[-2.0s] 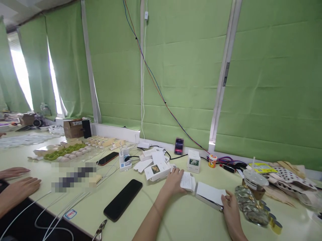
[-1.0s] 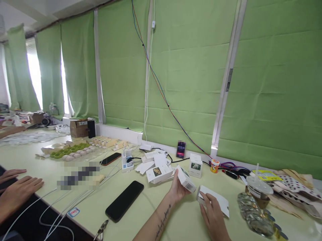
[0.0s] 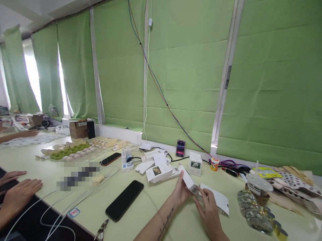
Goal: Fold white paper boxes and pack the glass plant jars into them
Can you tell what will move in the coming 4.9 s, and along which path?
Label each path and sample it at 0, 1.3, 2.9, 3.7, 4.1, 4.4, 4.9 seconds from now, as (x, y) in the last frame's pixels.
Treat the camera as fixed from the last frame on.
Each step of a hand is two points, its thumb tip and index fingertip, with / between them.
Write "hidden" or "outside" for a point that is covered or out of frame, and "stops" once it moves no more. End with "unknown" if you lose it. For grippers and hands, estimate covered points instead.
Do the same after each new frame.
white printed paper box: (189, 181) (190, 181) (167, 155) (178, 164) stops
white folded cardboard insert: (215, 199) (215, 199) (214, 195) (206, 197) (213, 198) (211, 201) (215, 193)
flat round glass plant jar: hidden hidden hidden (206, 196) (208, 205) (208, 197) (212, 203)
left hand: (183, 171)/(193, 177) (182, 171)/(192, 177) (165, 154)/(166, 154) (196, 186)/(196, 176) (207, 205)/(210, 199) (209, 206)/(209, 185) (210, 211)/(219, 201)
right hand: (196, 199)/(197, 186) (201, 200)/(198, 202) (207, 194)/(204, 201) (212, 195)/(213, 189) (237, 189)/(253, 182) (216, 193)/(213, 183) (226, 198)/(220, 193)

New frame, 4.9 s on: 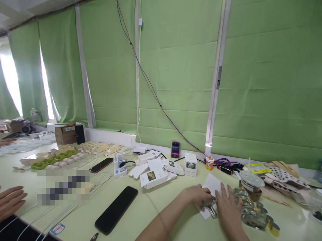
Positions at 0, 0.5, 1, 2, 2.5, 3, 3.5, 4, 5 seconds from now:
white folded cardboard insert: (210, 194) (206, 196) (204, 197) (202, 201) (201, 200) (198, 197) (198, 197) (198, 197) (194, 199)
flat round glass plant jar: (208, 204) (199, 198) (196, 194) (198, 190) (194, 185) (196, 187) (212, 201) (244, 234) (254, 224)
small metal jar cap: hidden hidden (204, 199) (209, 201) (212, 202) (235, 218) (264, 240) outside hidden
left hand: (206, 213)/(215, 201) (200, 205)/(205, 191) (199, 203)/(198, 188) (197, 195)/(203, 187) (202, 192)/(196, 179) (193, 177)/(200, 181) (215, 204)/(215, 196) outside/(243, 228) (235, 235)/(231, 226)
right hand: (221, 198)/(215, 193) (202, 199)/(204, 205) (204, 201)/(201, 197) (203, 198)/(203, 199) (212, 202)/(209, 202) unknown

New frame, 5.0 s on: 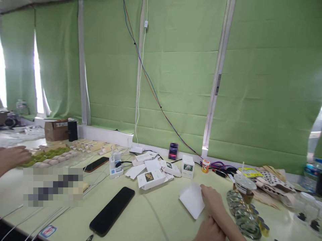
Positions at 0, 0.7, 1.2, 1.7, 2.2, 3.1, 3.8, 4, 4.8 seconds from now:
white folded cardboard insert: (193, 199) (186, 181) (149, 163) (145, 164) stops
white printed paper box: (188, 168) (188, 168) (188, 168) (187, 167) (188, 174) (192, 198) (193, 189) (195, 194) (179, 198)
white printed paper box: hidden hidden hidden hidden (187, 165) (188, 176) stops
left hand: (229, 236)/(225, 227) (175, 178)/(171, 171) (157, 169)/(149, 163) (166, 192)/(167, 189) (178, 194)/(182, 186) (196, 216)/(197, 190) (193, 206)/(187, 174) (193, 206)/(192, 180) (180, 216)/(181, 189)
right hand: (205, 189)/(202, 192) (207, 186)/(200, 186) (191, 196)/(186, 199) (192, 170)/(189, 162) (196, 175)/(190, 172) (194, 198)/(191, 187) (199, 199)/(194, 203) (198, 193)/(194, 194) (204, 194)/(206, 199)

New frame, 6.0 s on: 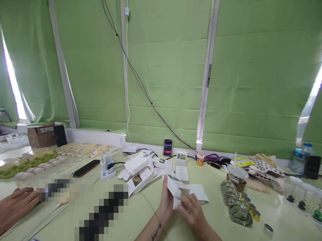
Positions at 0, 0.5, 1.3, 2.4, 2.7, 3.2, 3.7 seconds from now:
white printed paper box: (175, 191) (176, 188) (166, 150) (139, 158) stops
white folded cardboard insert: (198, 193) (198, 193) (198, 193) (198, 193) (198, 193) (191, 193) (192, 199)
left hand: (167, 174)/(180, 176) (162, 174)/(176, 175) (162, 182)/(162, 180) (149, 182)/(149, 183) (162, 182)/(161, 181) (182, 191)/(182, 187) (188, 215)/(186, 186)
right hand: (182, 205)/(176, 208) (184, 196)/(180, 191) (169, 158)/(169, 158) (150, 168)/(150, 163) (179, 178)/(176, 177) (206, 180)/(206, 182) (197, 204)/(189, 196)

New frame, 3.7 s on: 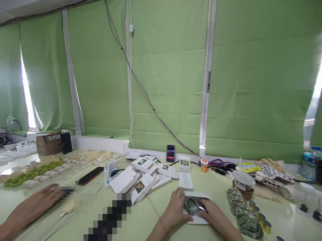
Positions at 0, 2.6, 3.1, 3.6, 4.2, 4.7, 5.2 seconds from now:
white folded cardboard insert: (197, 208) (193, 200) (173, 166) (124, 161) stops
flat round glass plant jar: (191, 205) (253, 234) stops
white printed paper box: (186, 181) (186, 181) (186, 181) (183, 181) (185, 210) (183, 199) (186, 202)
left hand: (194, 225)/(191, 193) (211, 222)/(202, 195) (169, 177)/(166, 163) (173, 193)/(171, 181) (185, 228)/(187, 191) (185, 217)/(180, 187) (182, 212)/(187, 192)

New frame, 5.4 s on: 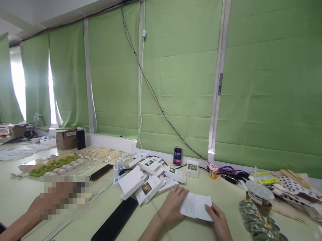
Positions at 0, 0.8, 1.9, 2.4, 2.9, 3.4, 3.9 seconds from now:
white printed paper box: (194, 206) (184, 197) (185, 200) (179, 190) (149, 160) stops
white folded cardboard insert: hidden (208, 206) (208, 206) (208, 206) (202, 204) (204, 204) (204, 200)
left hand: (185, 215)/(191, 194) (176, 184)/(186, 188) (176, 186)/(188, 189) (177, 186)/(177, 183) (149, 159)/(138, 156) (194, 195)/(195, 196) (202, 213)/(202, 197)
right hand: (205, 205)/(204, 209) (199, 213)/(194, 204) (191, 223)/(187, 212) (191, 222)/(188, 207) (207, 211)/(208, 197) (216, 197)/(216, 199) (207, 208)/(202, 206)

